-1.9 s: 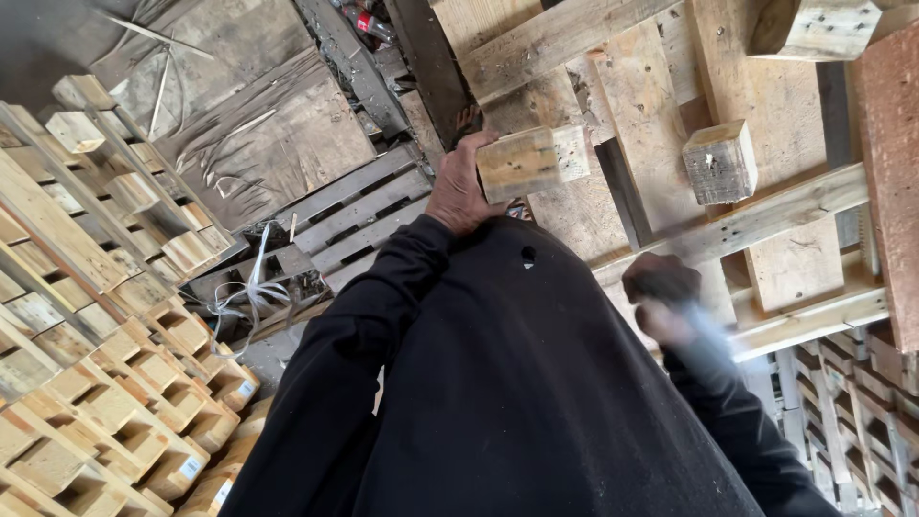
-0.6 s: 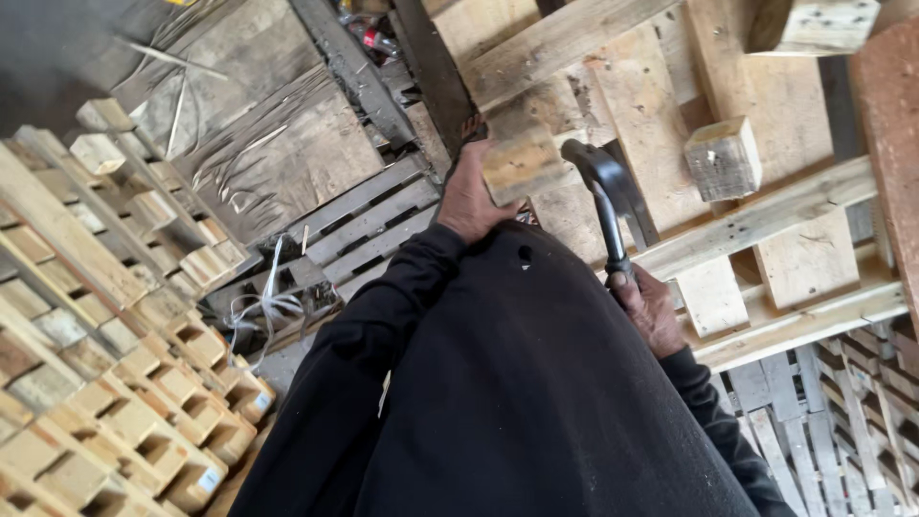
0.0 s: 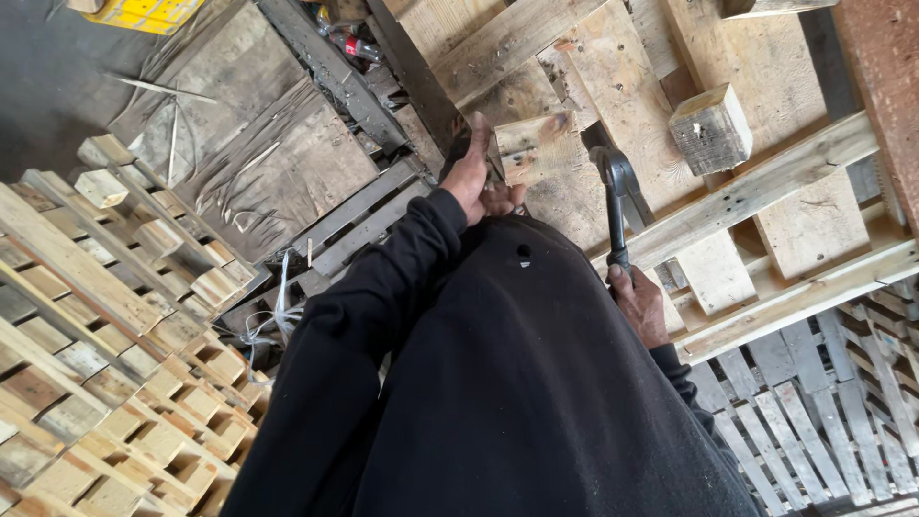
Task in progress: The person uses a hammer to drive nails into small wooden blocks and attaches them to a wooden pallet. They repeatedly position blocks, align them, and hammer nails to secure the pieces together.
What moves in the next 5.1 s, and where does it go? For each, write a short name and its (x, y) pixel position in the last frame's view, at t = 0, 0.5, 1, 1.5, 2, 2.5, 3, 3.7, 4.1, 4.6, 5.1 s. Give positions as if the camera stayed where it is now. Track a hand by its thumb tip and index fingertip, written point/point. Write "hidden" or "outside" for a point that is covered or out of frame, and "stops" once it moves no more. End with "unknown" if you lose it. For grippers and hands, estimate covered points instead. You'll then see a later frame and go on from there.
black claw hammer: (615, 208) (617, 216) (739, 317) (765, 374) (792, 353) (708, 262) (714, 248) (666, 288) (747, 324) (755, 266) (738, 259)
knotted tan wooden block: (528, 151) (552, 148) (565, 154) (563, 153) (563, 153) (564, 152) (565, 148) (560, 148) stops
left hand: (477, 114)/(526, 163) (542, 190)/(521, 110) (554, 190)/(554, 118) (553, 193)/(548, 118) (547, 189)/(548, 120) (553, 187)/(547, 116) (550, 183)/(553, 116) (552, 190)/(547, 109) (552, 184)/(549, 112) (561, 179)/(550, 108) (552, 180)/(545, 101)
right hand: (617, 269)/(609, 289) (616, 268)/(606, 291) (660, 336)/(639, 317) (657, 345)/(650, 318) (675, 330)/(660, 320) (662, 312)/(645, 300) (655, 301)/(640, 292) (615, 299)/(604, 298) (658, 315)/(642, 295) (676, 301)/(649, 291) (664, 304)/(644, 285)

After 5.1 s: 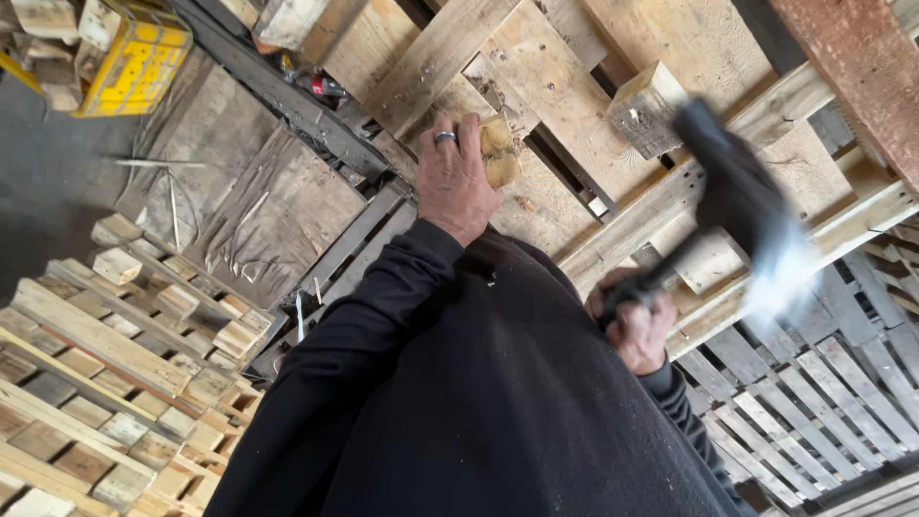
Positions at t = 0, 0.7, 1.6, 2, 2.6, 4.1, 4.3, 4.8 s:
black claw hammer: (696, 241) (604, 195) (750, 283) (640, 176) (665, 220) (577, 205) (775, 253) (620, 201)
knotted tan wooden block: (495, 151) (477, 174) (488, 177) (488, 177) (490, 179) (500, 174) stops
left hand: (499, 189)/(468, 114) (477, 190)/(477, 137) (466, 136)/(461, 138) (465, 132)/(448, 122) (466, 133)/(461, 143) (464, 124)/(446, 114) (467, 131)/(442, 112) (467, 131)/(448, 114)
right hand: (626, 302)/(607, 283) (601, 256)/(593, 259) (624, 297)/(612, 279) (611, 250)/(600, 255) (629, 295)/(616, 281) (574, 257)/(576, 276) (664, 301)/(640, 283) (598, 265)/(602, 262)

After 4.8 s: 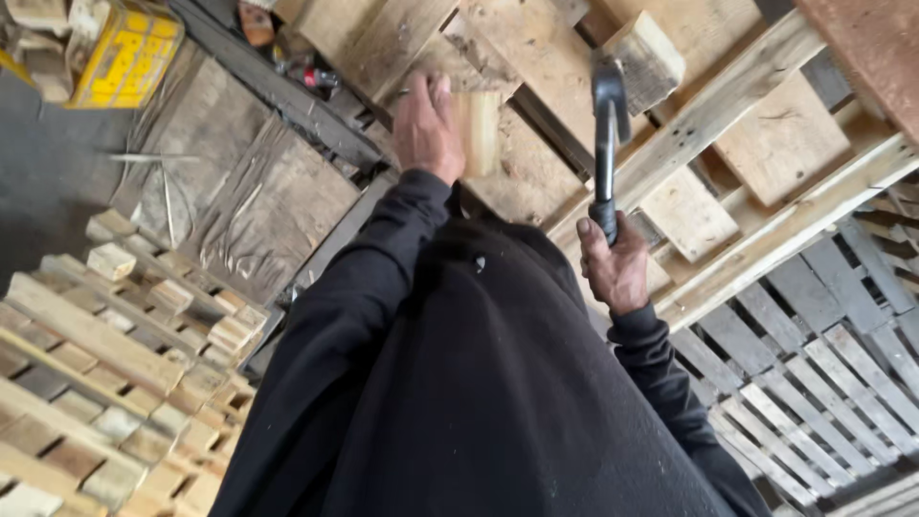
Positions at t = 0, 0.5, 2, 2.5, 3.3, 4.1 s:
black claw hammer: (605, 155) (591, 170) (626, 127) (589, 109) (902, 323) (578, 149)
knotted tan wooden block: (475, 134) (468, 104) (486, 110) (496, 100) (499, 96) (516, 90)
left hand: (444, 88)/(426, 73) (486, 158)/(466, 52) (504, 148)/(443, 101) (509, 154)/(452, 94) (503, 155)/(452, 94) (520, 142)/(471, 85)
right hand: (583, 222)/(589, 223) (581, 210)/(580, 233) (604, 206)/(598, 219) (614, 196)/(611, 228) outside/(812, 294) (596, 211)/(603, 242)

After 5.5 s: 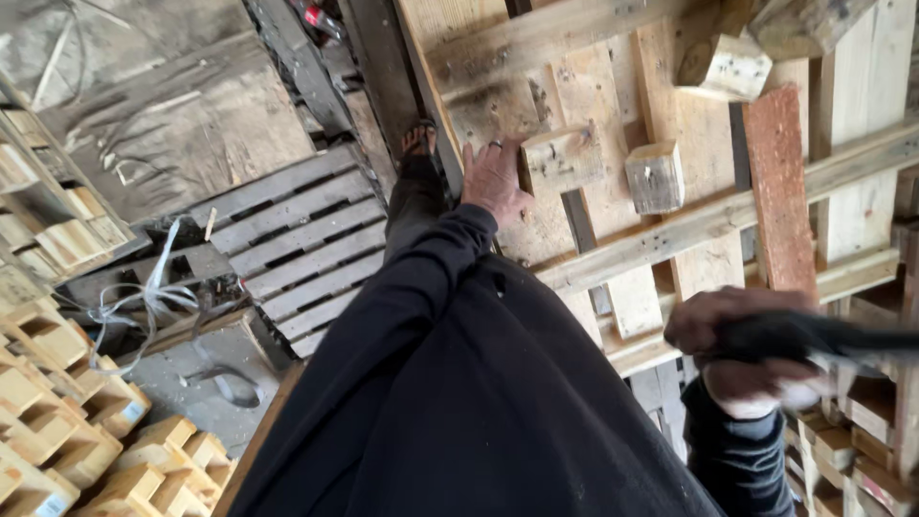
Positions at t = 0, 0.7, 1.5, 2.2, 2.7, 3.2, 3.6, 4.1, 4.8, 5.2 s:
black claw hammer: (833, 339) (660, 221) (635, 246) (621, 141) (578, 169) (554, 157) (823, 283) (545, 166) (552, 212) (548, 176)
knotted tan wooden block: (561, 159) (488, 110) (517, 105) (530, 99) (524, 107) (514, 100) (527, 97) (509, 96) (528, 47) (568, 7)
left hand: (536, 202)/(521, 140) (495, 163)/(461, 99) (515, 154)/(477, 84) (506, 143)/(478, 80) (518, 147)/(478, 84) (512, 143)/(478, 83) (513, 145)/(482, 87) (507, 147)/(472, 86) (531, 56)/(512, 44) outside
right hand: (781, 383)/(716, 324) (642, 272)/(621, 290) (588, 232)/(580, 251) (623, 217)/(601, 247) (577, 213)/(565, 237) (584, 197)/(565, 229) (728, 285)/(684, 238) (548, 224)/(535, 247) (551, 257)/(546, 262) (554, 204)/(574, 213)

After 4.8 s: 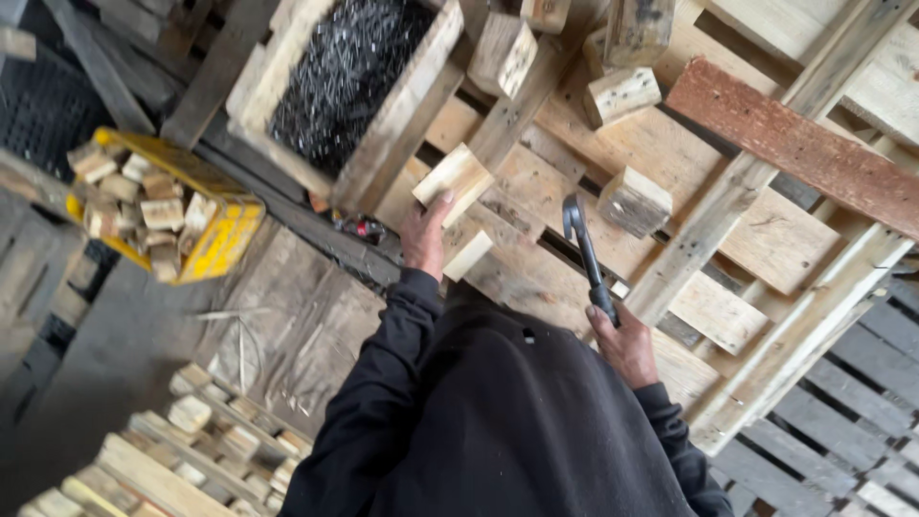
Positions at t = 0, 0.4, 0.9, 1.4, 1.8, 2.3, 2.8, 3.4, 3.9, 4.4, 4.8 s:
black claw hammer: (589, 258) (561, 223) (554, 235) stops
knotted tan wooden block: (454, 182) (463, 134) (481, 192) (526, 290) stops
weathered gray wooden block: (635, 201) (635, 201) (635, 201) (639, 243) (575, 320) (570, 314) (569, 318) (571, 316) (567, 316) (577, 329) (577, 329)
pale wooden block: (468, 257) (468, 257) (468, 257) (468, 257) (456, 244) (486, 259) (487, 269) (471, 257) (472, 254) (476, 266) (476, 266)
left hand: (450, 194)/(442, 188) (448, 146)/(443, 135) (476, 221)/(467, 169) (487, 282)/(515, 236) (438, 292)/(441, 220) (458, 271)/(493, 240) (460, 283)/(499, 245) (490, 310)/(522, 260) (495, 305)/(526, 259) (549, 341)/(583, 275) (563, 314)/(571, 284)
right hand: (591, 311)/(597, 313) (562, 265)/(590, 258) (610, 260)/(656, 227) (617, 285)/(671, 256) (558, 356)/(596, 316) (561, 349)/(587, 302) (557, 350)/(583, 304) (572, 348)/(582, 298) (561, 337)/(584, 293) (531, 342)/(542, 335) (524, 346)/(530, 338)

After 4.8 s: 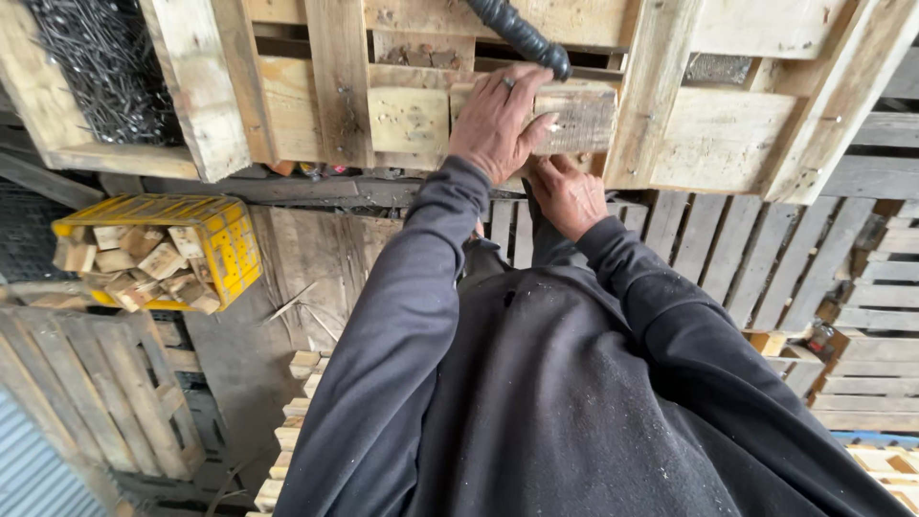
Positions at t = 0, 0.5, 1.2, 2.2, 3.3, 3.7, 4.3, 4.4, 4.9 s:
knotted tan wooden block: (495, 115) (487, 119) (494, 124) (493, 117) (567, 129) (563, 161) (587, 149) stops
weathered gray wooden block: (577, 118) (577, 118) (577, 118) (553, 126) (736, 173) (739, 176) (747, 168) stops
left hand: (554, 116)/(545, 67) (530, 121)/(543, 78) (562, 170)/(566, 90) (457, 169)/(451, 65) (562, 168)/(565, 98) (565, 200)/(572, 128) (582, 194)/(580, 112) (543, 193)/(498, 126) (418, 262)/(400, 240)
right hand: (534, 181)/(537, 168) (543, 180)/(549, 170) (530, 247)/(530, 231) (559, 149)/(566, 95) (744, 196)/(760, 154) (739, 191)/(763, 154) (724, 200)/(786, 122) (671, 195)/(738, 100) (442, 148)/(425, 76)

